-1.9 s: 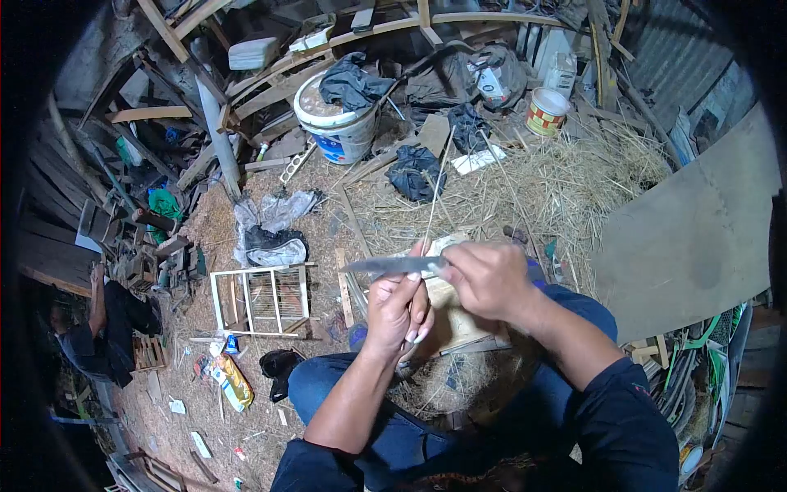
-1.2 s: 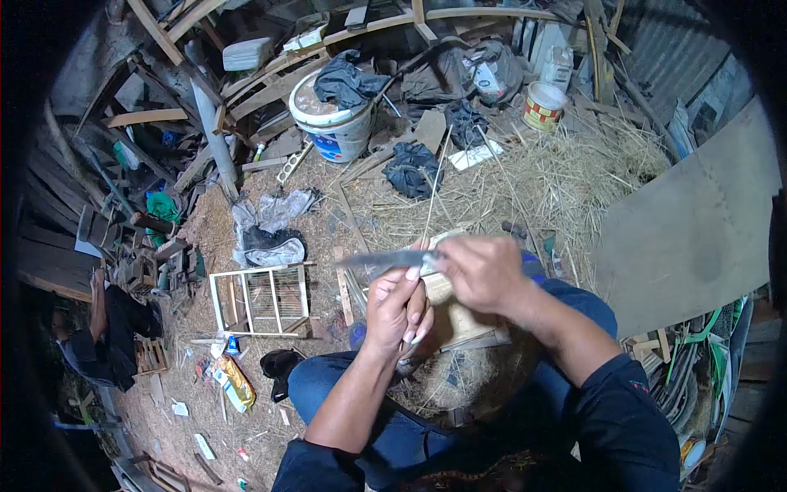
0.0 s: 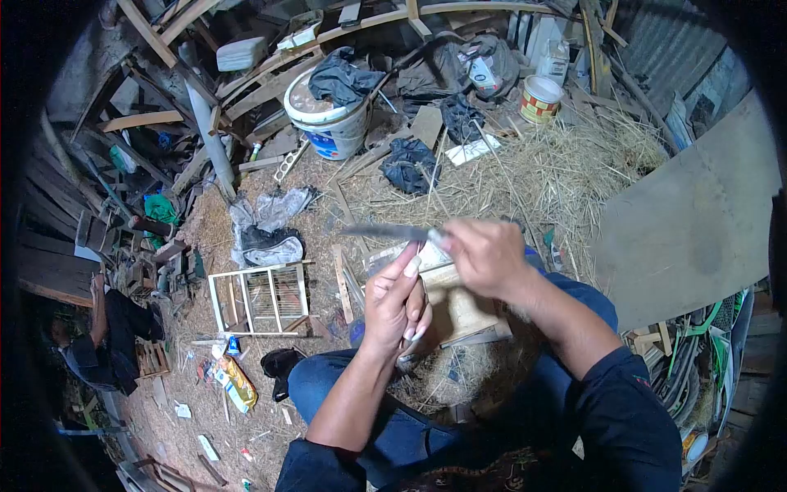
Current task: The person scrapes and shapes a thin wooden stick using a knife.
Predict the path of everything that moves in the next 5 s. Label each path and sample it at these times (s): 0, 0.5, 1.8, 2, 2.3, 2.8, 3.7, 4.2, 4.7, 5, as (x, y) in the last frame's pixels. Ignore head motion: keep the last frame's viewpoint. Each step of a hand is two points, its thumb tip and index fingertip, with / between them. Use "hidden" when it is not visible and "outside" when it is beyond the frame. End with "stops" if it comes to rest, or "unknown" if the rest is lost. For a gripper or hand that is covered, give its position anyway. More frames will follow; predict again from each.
knife with black handle: (416, 234) (414, 233) (427, 233) (419, 248) (421, 241) (421, 229) (421, 225) (456, 206) (450, 235) (444, 249)
thin wooden stick: (421, 234) (418, 236) (423, 230) (419, 236) (414, 235) (414, 240) (415, 241) (429, 270) (434, 267) (431, 288)
left hand: (408, 266)/(424, 241) (402, 265)/(420, 239) (416, 260)/(423, 238) (408, 260)/(423, 238) (405, 258)/(422, 243) (406, 261)/(413, 240) (411, 264)/(414, 241) (417, 274)/(436, 264) (428, 260)/(433, 246) (420, 273)/(435, 276)
right hand: (439, 250)/(446, 247) (436, 235)/(448, 237) (451, 231)/(452, 228) (445, 251)/(445, 241) (445, 242)/(446, 233) (444, 234)/(444, 226) (450, 230)/(447, 223) (473, 233)/(475, 204) (445, 274)/(458, 275) (442, 310)/(452, 303)

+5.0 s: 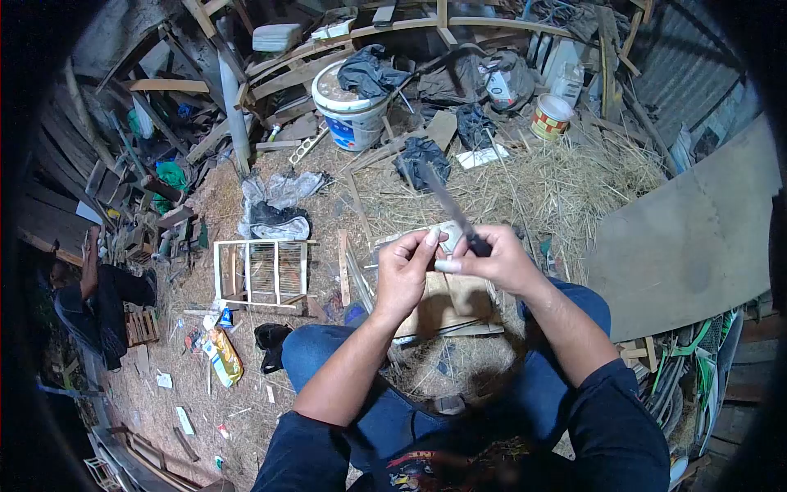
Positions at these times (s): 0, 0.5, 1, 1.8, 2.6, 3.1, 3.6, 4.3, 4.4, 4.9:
knife with black handle: (455, 213) (559, 245) (609, 361) (569, 367) (568, 370) (560, 367) (559, 370) (553, 377) (557, 377) (561, 375)
thin wooden stick: (440, 247) (521, 301) (571, 358) (556, 370) (558, 374) (552, 376) stops
left hand: (432, 233)/(444, 240) (525, 305)/(527, 313) (564, 360)/(570, 372) (554, 374)/(542, 386) (554, 368)/(551, 387) (549, 370)/(547, 388) (547, 372)/(543, 389) (529, 386)/(528, 403) (534, 385)/(531, 402) (538, 381)/(536, 398)
right hand: (449, 266)/(458, 263) (536, 272)/(535, 277) (607, 363)/(607, 355) (573, 390)/(577, 374) (576, 392)/(578, 376) (567, 389)/(565, 372) (565, 389)/(564, 374) (562, 395)/(557, 380) (565, 397)/(562, 380) (571, 391)/(567, 378)

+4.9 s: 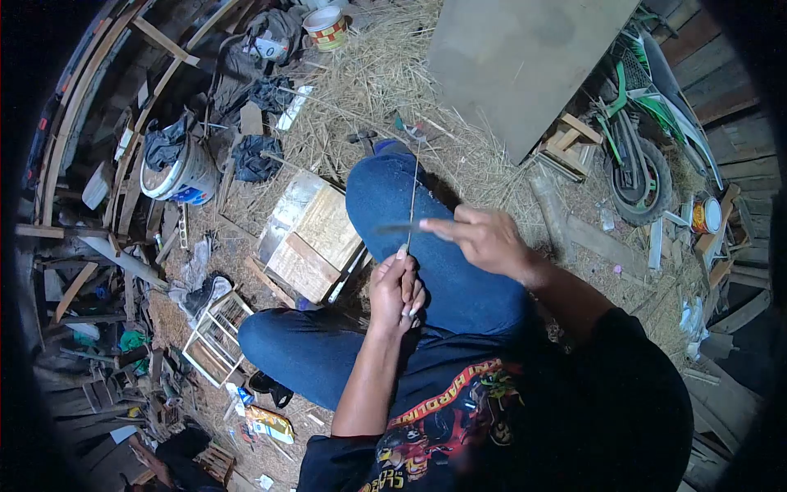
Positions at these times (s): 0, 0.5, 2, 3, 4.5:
knife with black handle: (421, 226) (417, 226) (432, 224) (441, 217) (436, 239)
thin wooden stick: (408, 241) (410, 245) (411, 260) (415, 274) (420, 261)
left hand: (399, 251)/(411, 267) (401, 264)/(413, 282) (395, 299)/(409, 321) (394, 325)/(407, 345) (412, 301)/(422, 318)
right hand: (452, 231)/(428, 223) (449, 233)/(423, 225) (458, 238)/(438, 224) (465, 233)/(446, 219) (466, 254)/(438, 247)

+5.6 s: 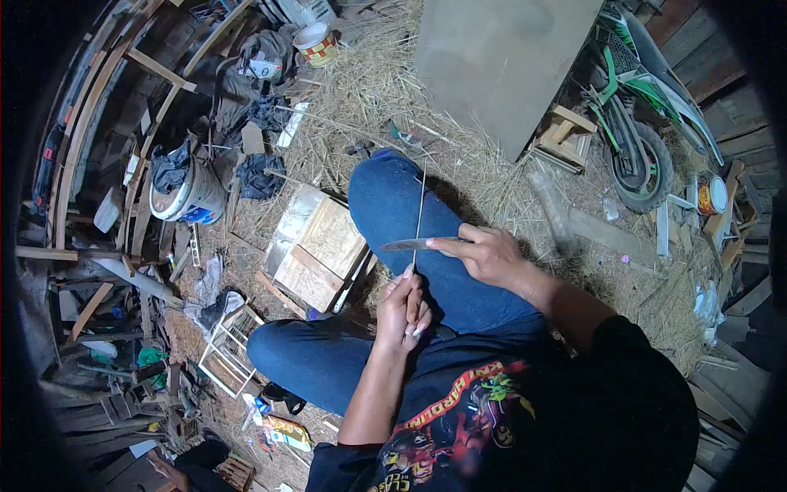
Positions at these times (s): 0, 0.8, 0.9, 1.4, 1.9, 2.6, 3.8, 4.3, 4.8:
knife with black handle: (427, 244) (446, 225) (440, 235) (430, 239) (436, 229) (425, 217) (427, 217) (422, 228) (435, 208)
thin wooden stick: (416, 246) (424, 257) (421, 253) (419, 249) (419, 262) (410, 247) (408, 278) (406, 270) (372, 286)
left hand: (406, 269)/(418, 285) (406, 291)/(417, 307) (406, 273)/(424, 288) (410, 266)/(425, 281) (404, 291)/(419, 306) (398, 277)/(413, 293) (396, 321)/(406, 336) (395, 314)/(405, 329) (364, 341)/(380, 352)
right hand: (455, 251)/(431, 244) (469, 241)/(454, 224) (464, 249)/(445, 236) (460, 251)/(436, 240) (460, 243)/(440, 230) (451, 231)/(432, 217) (452, 231)/(432, 218) (451, 240)/(426, 228) (450, 228)/(435, 209)

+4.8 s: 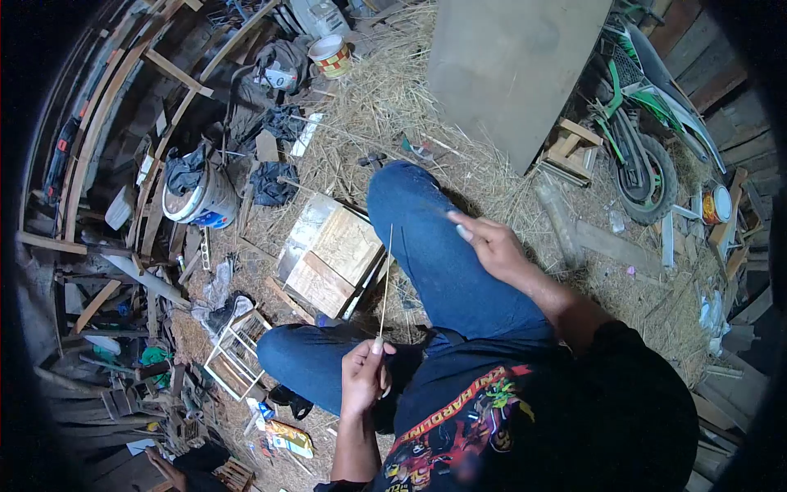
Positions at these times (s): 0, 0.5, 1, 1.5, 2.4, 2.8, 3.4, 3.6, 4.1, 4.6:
knife with black handle: (448, 215) (470, 148) (428, 142) (412, 144) (402, 214) (401, 215) (407, 212) (403, 208) (408, 218) (404, 235)
thin wooden stick: (386, 289) (400, 229) (407, 225) (389, 255) (384, 259) (385, 263) (380, 265) (380, 267) (389, 274) (390, 271)
left hand: (376, 342)/(391, 353) (394, 277)/(407, 289) (398, 273)/(412, 286) (391, 241)/(397, 231) (385, 240)/(392, 259) (385, 240)/(391, 262) (382, 241)/(390, 263) (378, 239)/(388, 258) (388, 246)/(396, 266) (391, 245)/(394, 262)
right hand: (461, 235)/(447, 216) (457, 149)/(445, 144) (410, 151)/(407, 158) (388, 164)/(394, 173) (428, 226)/(409, 214) (433, 222)/(408, 212) (439, 221)/(411, 213) (429, 214)/(406, 204) (443, 228)/(414, 218) (438, 239)/(406, 234)

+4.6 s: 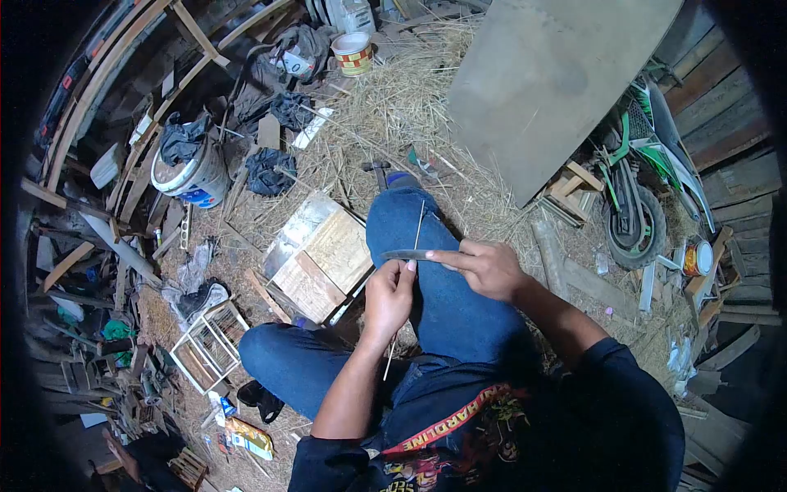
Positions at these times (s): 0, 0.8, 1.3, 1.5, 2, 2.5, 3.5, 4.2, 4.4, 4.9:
knife with black handle: (428, 255) (427, 241) (432, 238) (427, 233) (426, 226) (431, 225) (432, 230) (428, 239) (426, 240) (439, 239)
thin wooden stick: (405, 289) (401, 288) (401, 288) (399, 289) (403, 292) (405, 299) (405, 318) stops
left hand: (411, 262)/(409, 280) (407, 260)/(410, 280) (407, 260)/(409, 282) (406, 259)/(408, 282) (409, 264)/(413, 288) (413, 270)/(411, 288) (413, 289)/(409, 311) (409, 289)/(402, 307) (408, 291)/(400, 310) (413, 293)/(413, 314)
right hand: (460, 264)/(432, 254) (457, 249)/(432, 240) (458, 248)/(435, 236) (454, 242)/(429, 232) (450, 242)/(431, 228) (456, 243)/(437, 228) (449, 245)/(435, 227) (451, 256)/(433, 237) (446, 257)/(432, 240) (458, 255)/(444, 236)

